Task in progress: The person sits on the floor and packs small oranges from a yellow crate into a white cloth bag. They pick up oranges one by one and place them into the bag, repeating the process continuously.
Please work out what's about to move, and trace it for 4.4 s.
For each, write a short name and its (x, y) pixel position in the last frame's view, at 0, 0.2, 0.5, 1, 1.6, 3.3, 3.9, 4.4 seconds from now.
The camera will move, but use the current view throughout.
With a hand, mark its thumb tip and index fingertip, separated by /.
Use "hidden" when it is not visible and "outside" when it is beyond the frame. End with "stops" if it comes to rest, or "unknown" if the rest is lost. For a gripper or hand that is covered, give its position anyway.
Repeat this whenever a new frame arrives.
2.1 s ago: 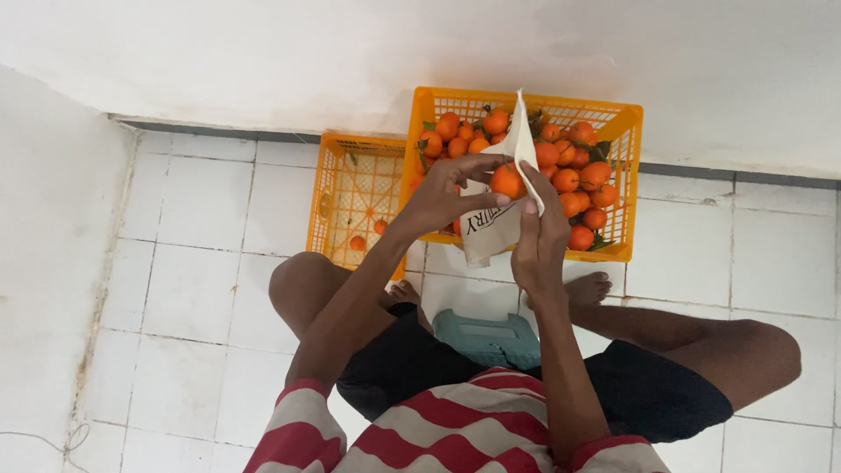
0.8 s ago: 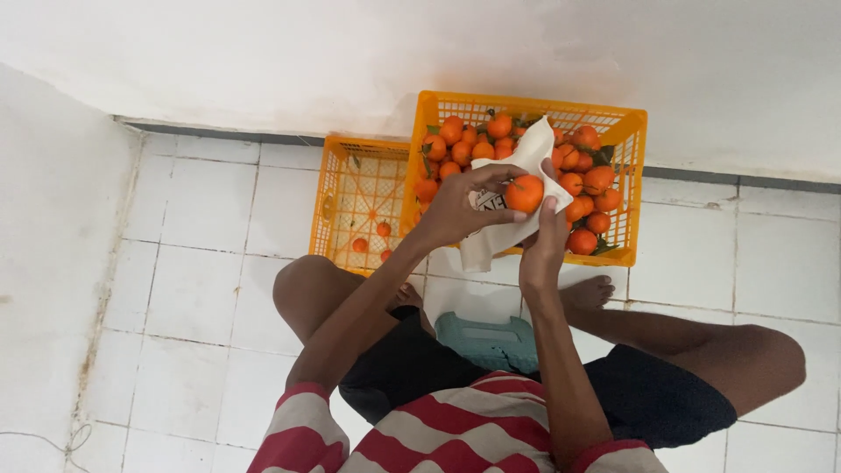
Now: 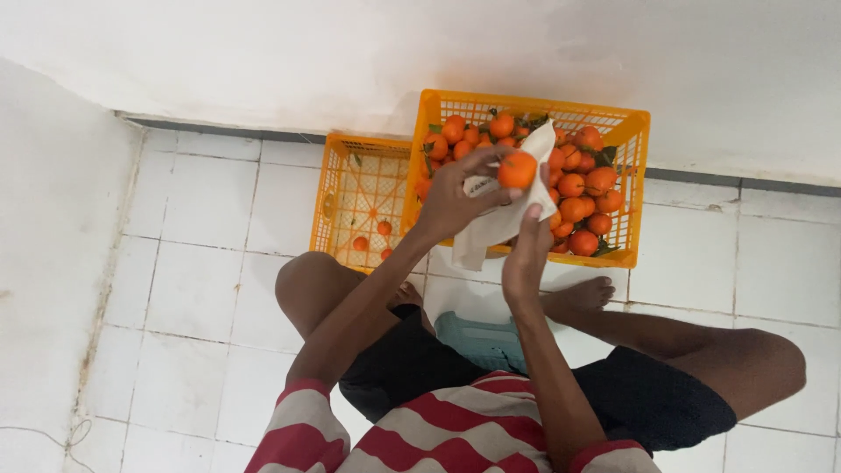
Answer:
white cloth bag with black lettering: (510, 200) (524, 184) (515, 203) (506, 207) (517, 188) hidden hidden (679, 289)
small orange: (516, 169) (536, 220) (516, 174) (517, 182) (528, 223) (365, 218) stops
left hand: (520, 197)/(515, 149) (531, 243)/(539, 197) (518, 199)/(512, 154) (522, 208)/(517, 161) (529, 248)/(537, 200) (375, 224)/(362, 219) (375, 231)/(362, 222) (349, 205)/(323, 173)
right hand: (551, 200)/(532, 174) (571, 192)/(551, 168) (556, 195)/(533, 172) (546, 203)/(533, 179) (563, 201)/(548, 176) unknown

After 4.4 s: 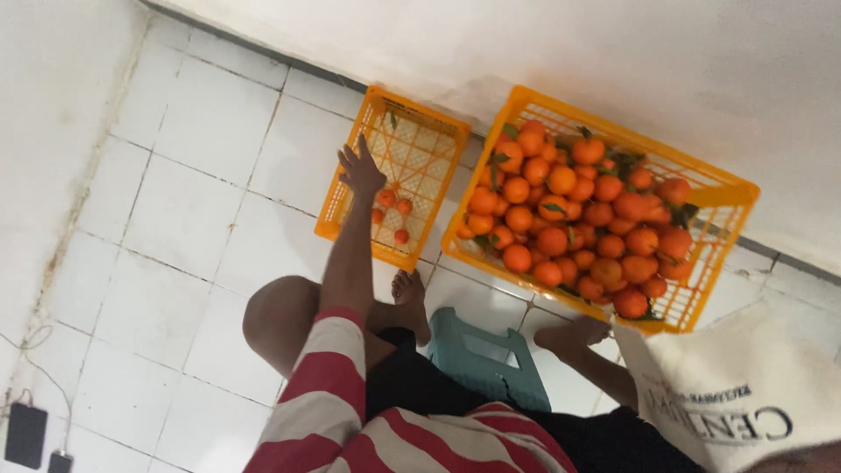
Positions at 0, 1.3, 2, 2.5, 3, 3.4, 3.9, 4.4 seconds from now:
white cloth bag with black lettering: (729, 392) (807, 412) (795, 397) (691, 321) (721, 318) (678, 299) (653, 302) (687, 312)
small orange: hidden hidden (607, 246) (671, 296) (693, 310) (675, 311) (656, 288) (670, 300)
left hand: (379, 176)/(359, 134) (521, 232)/(512, 213) (596, 254)/(610, 226) (654, 315)/(679, 261) (682, 335)/(705, 279) (663, 339)/(680, 274) (649, 320)/(666, 264) (660, 331)/(680, 274)
right hand: outside/(816, 430) outside outside (755, 366)/(694, 300) (722, 365)/(751, 313) (704, 351)/(656, 303) (683, 342)/(645, 294) (727, 366)/(717, 295)

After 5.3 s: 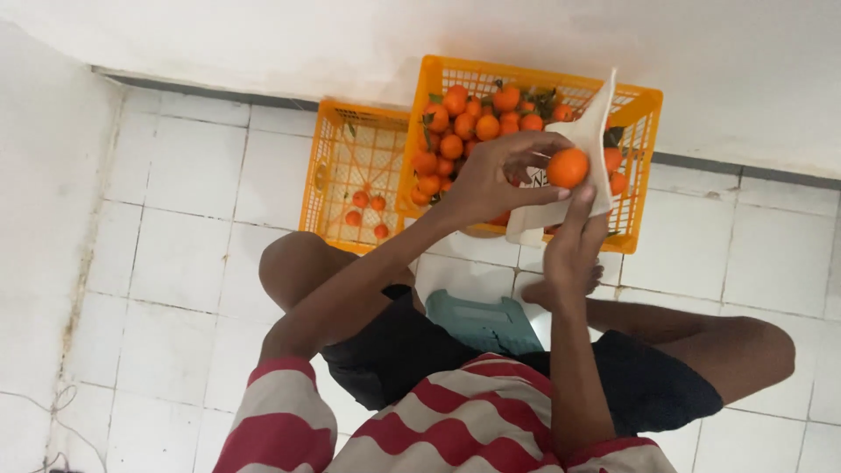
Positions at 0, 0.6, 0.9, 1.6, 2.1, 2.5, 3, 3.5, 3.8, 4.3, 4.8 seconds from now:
white cloth bag with black lettering: (576, 158) (537, 154) (554, 167) (542, 168) (538, 157) (550, 157) (534, 180) (532, 205) (536, 217) (527, 214) (552, 168)
small orange: (568, 168) (545, 174) (546, 204) (530, 174) (524, 179) (519, 172) (534, 171) (543, 182) (547, 197) (552, 202) (542, 197)
left hand: (566, 199)/(567, 145) (544, 197)/(544, 148) (545, 223)/(553, 173) (532, 197)/(534, 152) (530, 199)/(526, 155) (529, 197)/(524, 149) (541, 194)/(534, 150) (543, 207)/(543, 162) (543, 222)/(547, 176) (548, 222)/(555, 179) (544, 215)/(552, 168)
right hand: (596, 187)/(581, 171) (571, 180)/(556, 174) (578, 184)/(564, 165) (554, 202)/(549, 163) (543, 194)/(541, 154) (527, 199)/(541, 156) (554, 182)/(556, 156) (582, 190)/(549, 176) (587, 184)/(538, 175) (587, 178)/(543, 167) (568, 195)/(565, 156)

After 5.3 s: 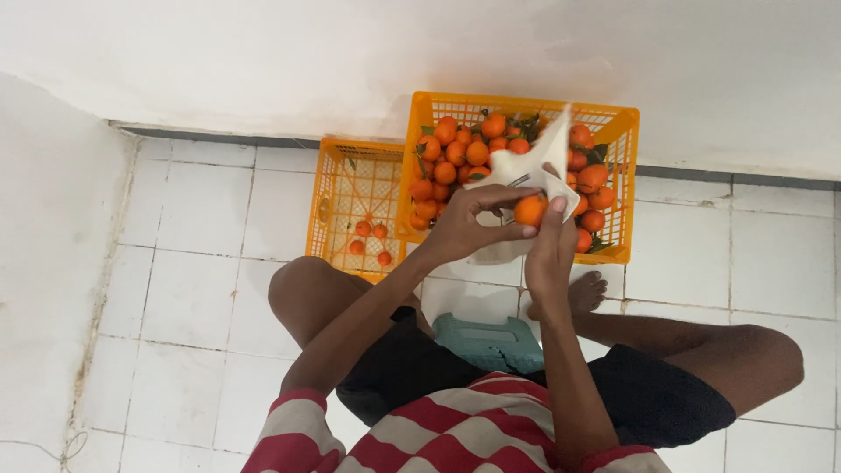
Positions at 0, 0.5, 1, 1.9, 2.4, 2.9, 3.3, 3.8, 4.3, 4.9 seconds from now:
white cloth bag with black lettering: (534, 175) (527, 180) (509, 202) (535, 177) (531, 176) (525, 175) (521, 176) (524, 179) (522, 179) (516, 180)
small orange: (531, 210) (519, 194) (503, 187) (532, 208) (531, 202) (523, 187) (523, 194) (521, 192) (520, 200) (515, 201)
left hand: (534, 230)/(534, 186) (524, 212)/(516, 169) (500, 179)/(515, 159) (533, 225)/(530, 178) (534, 224)/(535, 180) (525, 209)/(526, 167) (528, 218)/(521, 172) (525, 215)/(520, 166) (523, 218)/(520, 163) (523, 220)/(511, 139)
right hand: (561, 204)/(529, 179) (549, 201)/(535, 169) (543, 208)/(519, 186) (557, 203)/(544, 168) (556, 202)/(543, 173) (545, 208)/(538, 176) (539, 212)/(544, 178) (546, 208)/(535, 177) (534, 214)/(532, 174) (531, 210)/(521, 174)

